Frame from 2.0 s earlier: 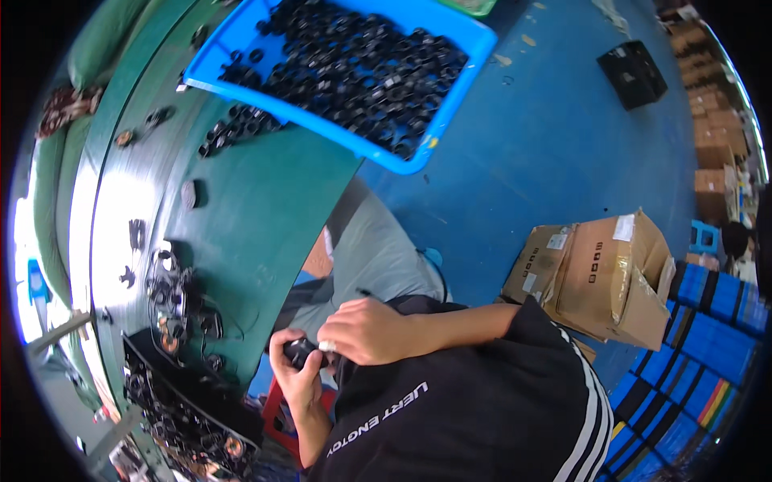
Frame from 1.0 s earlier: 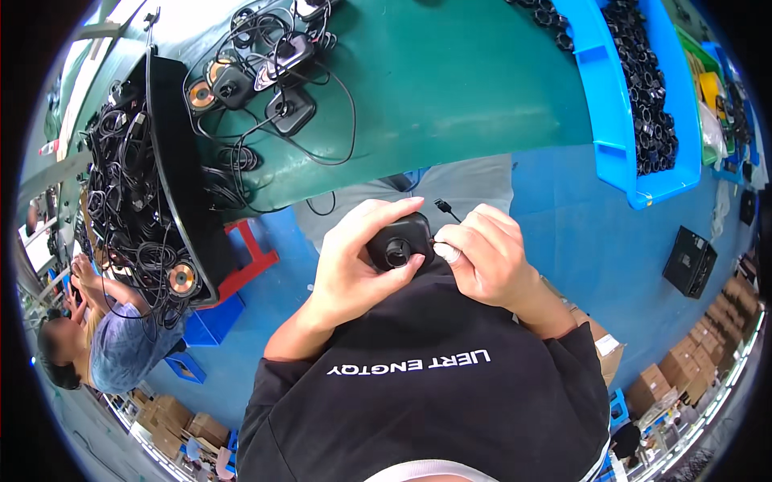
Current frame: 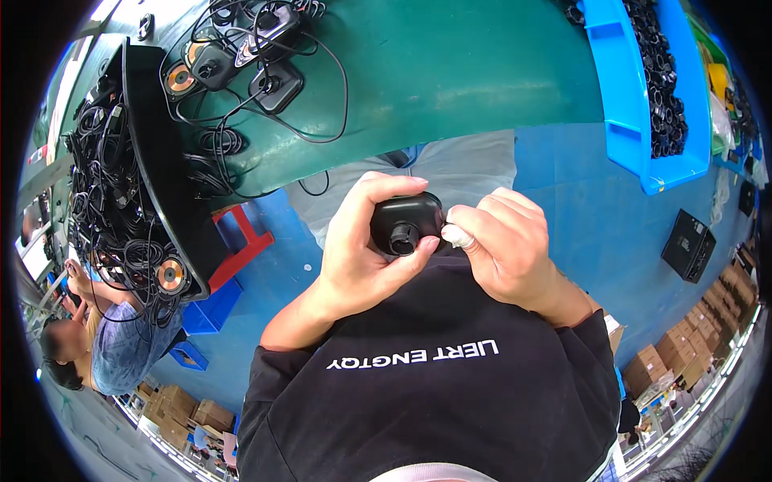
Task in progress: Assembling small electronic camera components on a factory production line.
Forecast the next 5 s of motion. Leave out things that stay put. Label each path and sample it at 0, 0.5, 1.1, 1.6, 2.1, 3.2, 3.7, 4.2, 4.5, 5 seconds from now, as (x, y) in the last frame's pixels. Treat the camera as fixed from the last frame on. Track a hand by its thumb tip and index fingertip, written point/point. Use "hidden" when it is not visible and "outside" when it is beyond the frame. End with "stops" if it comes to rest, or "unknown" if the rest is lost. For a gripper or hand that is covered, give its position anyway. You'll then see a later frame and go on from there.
black square device with USB cable: (405, 224) (401, 227) (408, 232) (389, 218) (401, 233) (385, 209) (351, 135) (309, 59) (295, 54) (449, 34)
left hand: (432, 243)/(424, 178) (427, 246)/(422, 187) (431, 245)/(426, 188) (418, 240)/(399, 175) (421, 250)/(411, 195) (417, 217)/(403, 166) (373, 168)/(332, 83) (340, 74)/(293, 30) (318, 66)/(273, 23) (463, 91)/(486, 23)
right hand: (450, 227)/(454, 220) (454, 233)/(454, 227) (451, 239)/(454, 237) (443, 228)/(449, 228) (438, 242)/(449, 247) (432, 224)/(441, 229) (419, 133)/(417, 125) (479, 90)/(475, 59) (471, 113)/(462, 89) (519, 53)/(490, 5)

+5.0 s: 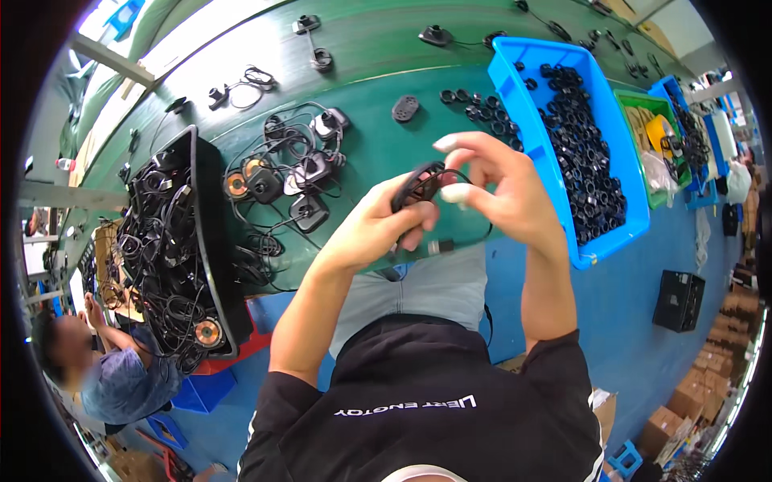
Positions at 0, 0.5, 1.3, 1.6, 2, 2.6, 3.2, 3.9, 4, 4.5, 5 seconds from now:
black square device with USB cable: (419, 193) (384, 226) (413, 254) (417, 260) (407, 242) (415, 240) (416, 226) (407, 234) (411, 237) (419, 254) (422, 241)
left hand: (426, 227)/(441, 181) (373, 197)/(406, 196) (410, 245)/(442, 248) (412, 260)/(444, 258) (413, 242)/(435, 234) (416, 248)/(437, 222) (408, 230)/(426, 200) (394, 191)/(421, 195) (405, 200)/(429, 203) (424, 239)/(449, 217) (421, 248)/(437, 197)
right hand: (459, 199)/(441, 172) (457, 253)/(452, 232) (452, 226)/(443, 225) (450, 243)/(442, 236) (429, 239)/(431, 236) (430, 247)/(432, 237) (418, 294)/(415, 294) (447, 272)/(441, 257) (457, 247)/(448, 232) (450, 238)/(435, 230) (447, 245)/(441, 234)

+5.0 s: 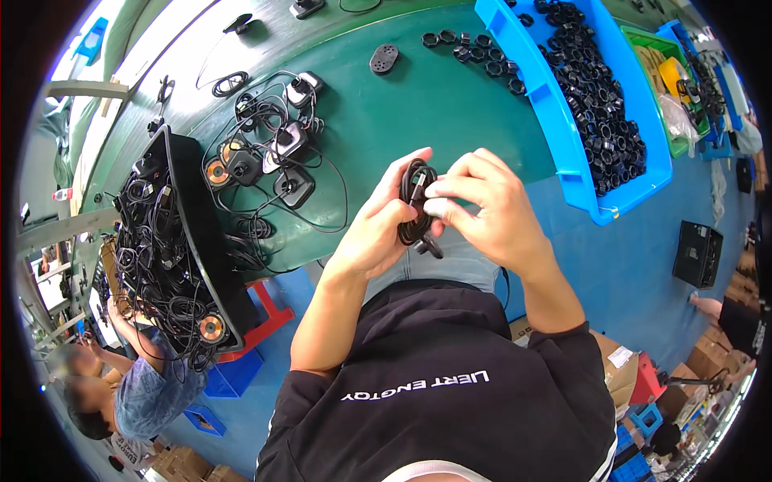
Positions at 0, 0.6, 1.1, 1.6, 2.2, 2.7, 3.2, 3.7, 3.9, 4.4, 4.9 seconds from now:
black square device with USB cable: (415, 205) (431, 197) (425, 207) (426, 210) (459, 163) (453, 172) (321, 169) (315, 229) (325, 222) stops
black plastic ring nut: hidden hidden hidden hidden hidden hidden hidden hidden (575, 112) (370, 225) (370, 231)
left hand: (415, 213)/(428, 152) (420, 218)/(441, 163) (423, 214)/(438, 176) (410, 194)/(437, 176) (327, 123)/(328, 101) (426, 205)/(418, 142) (359, 184)/(343, 136) (325, 193)/(394, 173) (325, 206)/(388, 175) (363, 232)/(386, 178) (368, 240)/(385, 180)
right hand: (444, 207)/(435, 195) (443, 199)/(439, 193) (438, 219)/(435, 213) (448, 204)/(438, 173) (443, 190)/(431, 143) (451, 198)/(453, 148) (527, 154)/(516, 115) (586, 118)/(578, 98) (566, 144)/(567, 109) (421, 246)/(403, 216) (417, 255)/(408, 218)

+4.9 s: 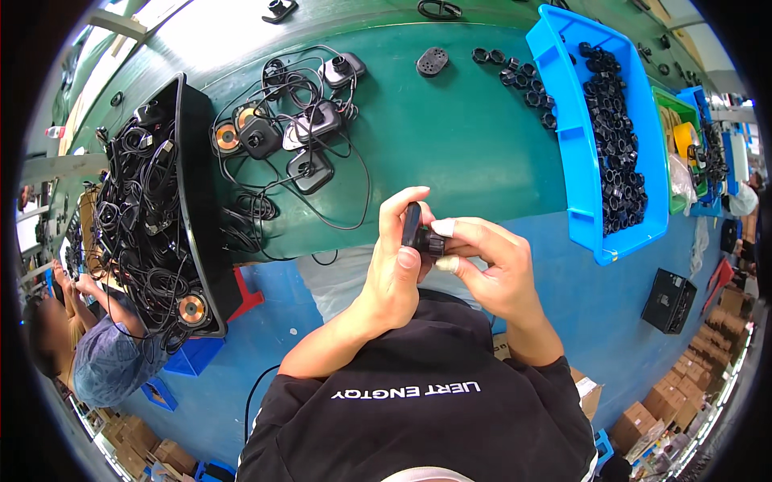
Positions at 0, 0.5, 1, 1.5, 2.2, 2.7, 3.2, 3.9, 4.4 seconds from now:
black square device with USB cable: (414, 231) (423, 235) (437, 231) (426, 108) outside outside stops
black plastic ring nut: (435, 242) (442, 244) (451, 242) (456, 105) outside outside stops
black square device with copper coil and cable: (320, 120) (320, 120) (320, 120) (320, 120) (320, 120) (320, 120) (317, 131) (362, 99) (364, 130)
black square device with copper coil and cable: (296, 135) (296, 135) (296, 135) (296, 135) (296, 135) (296, 135) (296, 146) (270, 154) (268, 160)
left hand: (406, 247)/(418, 185) (416, 248)/(428, 192) (414, 228)/(436, 189) (424, 118)/(425, 97) outside (310, 196)/(288, 165) (304, 156)/(290, 134) (279, 169)/(269, 151) (350, 153)/(346, 112)
right hand: (437, 267)/(438, 229) (438, 258)/(440, 235) (452, 253)/(453, 235) (490, 183)/(481, 179) (478, 170)/(474, 168) (363, 127)/(343, 103) (345, 134)/(331, 106) (394, 74)/(387, 63) (387, 101)/(377, 97)

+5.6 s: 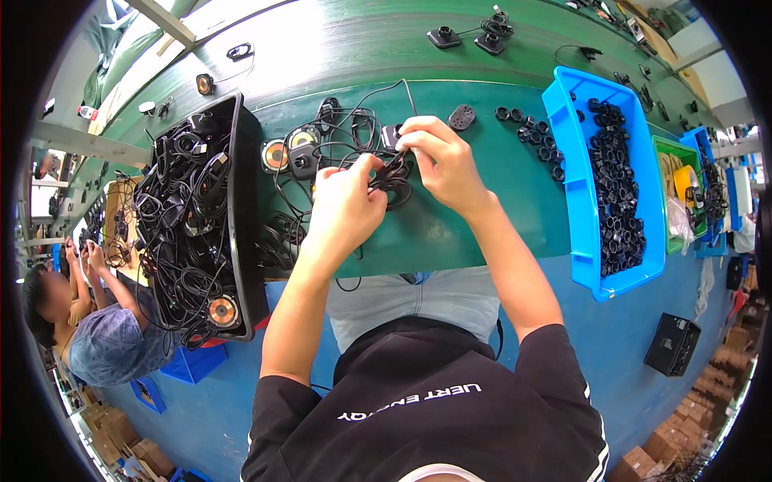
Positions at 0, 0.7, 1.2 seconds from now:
left hand: (369, 196)/(377, 161) (387, 193)/(388, 170) (376, 180)/(368, 164)
right hand: (417, 151)/(405, 145) (394, 159)/(406, 141) (406, 170)/(418, 144)

